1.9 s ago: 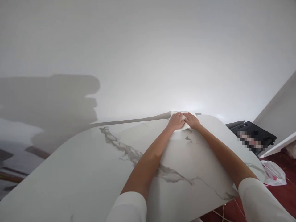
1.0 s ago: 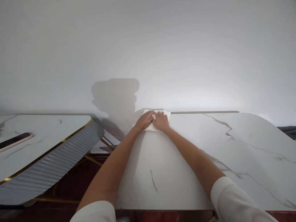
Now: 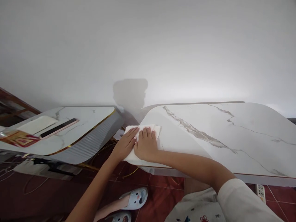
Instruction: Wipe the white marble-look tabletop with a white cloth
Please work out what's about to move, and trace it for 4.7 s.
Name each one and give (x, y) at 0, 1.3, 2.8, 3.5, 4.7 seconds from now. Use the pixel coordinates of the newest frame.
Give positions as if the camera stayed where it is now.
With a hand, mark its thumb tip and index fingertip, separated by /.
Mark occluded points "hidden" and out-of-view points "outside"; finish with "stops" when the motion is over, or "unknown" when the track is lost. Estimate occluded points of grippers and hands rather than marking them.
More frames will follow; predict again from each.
folded white cloth: (140, 144) (162, 115) (170, 123) (166, 146) (178, 108)
left hand: (135, 138)/(140, 129) (160, 112)/(162, 108) (168, 119)/(171, 114) (163, 142)/(164, 131) (177, 106)/(178, 104)
right hand: (135, 142)/(141, 130) (162, 114)/(163, 109) (169, 122)/(171, 115) (165, 147)/(166, 134) (179, 108)/(179, 103)

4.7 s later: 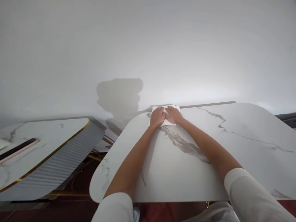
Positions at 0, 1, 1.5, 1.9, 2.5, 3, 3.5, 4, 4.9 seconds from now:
folded white cloth: (166, 115) (175, 124) (165, 154) (174, 171) (189, 133) (182, 113) (191, 110) (195, 114) (198, 164)
left hand: (163, 112)/(165, 109) (173, 122)/(175, 115) (162, 151)/(164, 138) (172, 165)/(172, 149) (187, 130)/(187, 122) (179, 109)/(181, 108) (191, 106)/(191, 106) (194, 111)/(194, 108) (197, 160)/(193, 144)
right hand: (165, 114)/(166, 108) (175, 125)/(176, 117) (165, 157)/(166, 141) (175, 175)/(174, 154) (189, 135)/(187, 123) (182, 111)/(180, 107) (193, 108)/(190, 104) (196, 114)/(193, 108) (200, 166)/(194, 148)

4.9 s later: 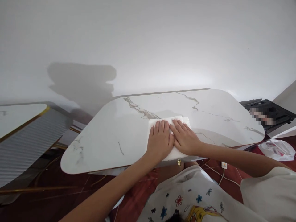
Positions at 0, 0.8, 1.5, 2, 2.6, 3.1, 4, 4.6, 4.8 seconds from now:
folded white cloth: (172, 137) (182, 114) (181, 96) (187, 96) (191, 112) (191, 133) (198, 112) (190, 97) (188, 95)
left hand: (170, 134)/(168, 122) (180, 111)/(181, 105) (181, 94)/(180, 92) (187, 94)/(187, 91) (189, 110)/(189, 104) (189, 131)/(189, 120) (197, 111)/(197, 106) (190, 95)/(189, 93) (189, 92)/(188, 90)
right hand: (172, 137)/(169, 125) (183, 113)/(180, 105) (183, 96)/(179, 91) (188, 96)/(185, 91) (191, 112)/(188, 104) (192, 134)/(186, 120) (199, 113)/(195, 105) (191, 96)/(188, 91) (190, 94)/(186, 89)

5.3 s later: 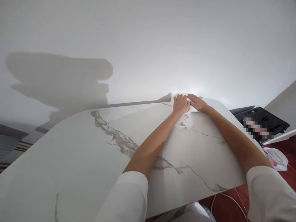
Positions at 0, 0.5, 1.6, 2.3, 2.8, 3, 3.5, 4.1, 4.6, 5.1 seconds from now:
folded white cloth: (187, 103) (190, 112) (208, 165) (203, 123) (190, 106) (193, 104) (203, 108) (215, 135) (221, 162) (236, 151)
left hand: (187, 101)/(186, 98) (190, 112)/(190, 107) (209, 166)/(205, 145) (205, 123)/(202, 116) (192, 104)/(190, 100) (196, 103)/(193, 99) (205, 107)/(202, 101) (218, 135)/(213, 122) (225, 161)/(218, 141) (244, 153)/(235, 135)
right hand: (188, 102)/(185, 97) (191, 112)/(188, 105) (212, 169)/(205, 146) (205, 123)/(200, 113) (194, 104)/(189, 99) (196, 103)/(192, 98) (206, 106)/(201, 101) (219, 135)/(213, 122) (227, 161)/(219, 142) (242, 151)/(234, 135)

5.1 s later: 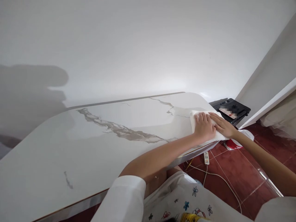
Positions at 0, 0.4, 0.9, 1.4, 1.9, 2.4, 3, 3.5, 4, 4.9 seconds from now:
folded white cloth: (209, 126) (195, 109) (181, 98) (185, 96) (197, 100) (208, 112) (187, 138) (96, 172) (17, 171) (65, 120)
left hand: (212, 125)/(207, 115) (197, 108)/(195, 103) (182, 96)/(180, 94) (187, 94)/(185, 91) (199, 99)/(197, 95) (211, 112)/(209, 106) (188, 139)/(186, 126) (95, 171)/(98, 151) (8, 175)/(24, 154) (57, 119)/(64, 110)
right hand: (213, 125)/(207, 115) (198, 108)/(194, 103) (182, 97)/(180, 93) (187, 95)/(184, 91) (200, 100)/(196, 95) (213, 113)/(208, 106) (190, 139)/(186, 126) (96, 172)/(98, 151) (5, 178)/(17, 156) (60, 119)/(62, 110)

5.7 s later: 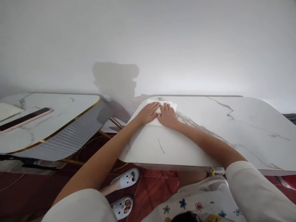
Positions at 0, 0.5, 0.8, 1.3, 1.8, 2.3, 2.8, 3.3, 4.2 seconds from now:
folded white cloth: (158, 113) (149, 139) (165, 144) (169, 114) (169, 102) (181, 99) (182, 106) (178, 121) (191, 136)
left hand: (158, 113)/(161, 105) (149, 137)/(154, 123) (162, 144)/(165, 129) (168, 113)/(171, 105) (168, 101)/(170, 95) (179, 99)/(182, 93) (180, 105)/(182, 99) (177, 121)/(179, 111) (190, 137)/(191, 123)
right hand: (159, 113)/(161, 105) (149, 139)/(153, 125) (164, 147)/(165, 131) (170, 114)/(170, 106) (169, 101)/(169, 95) (182, 99)/(182, 94) (182, 106)/(182, 99) (179, 122)/(180, 112) (194, 139)/(190, 125)

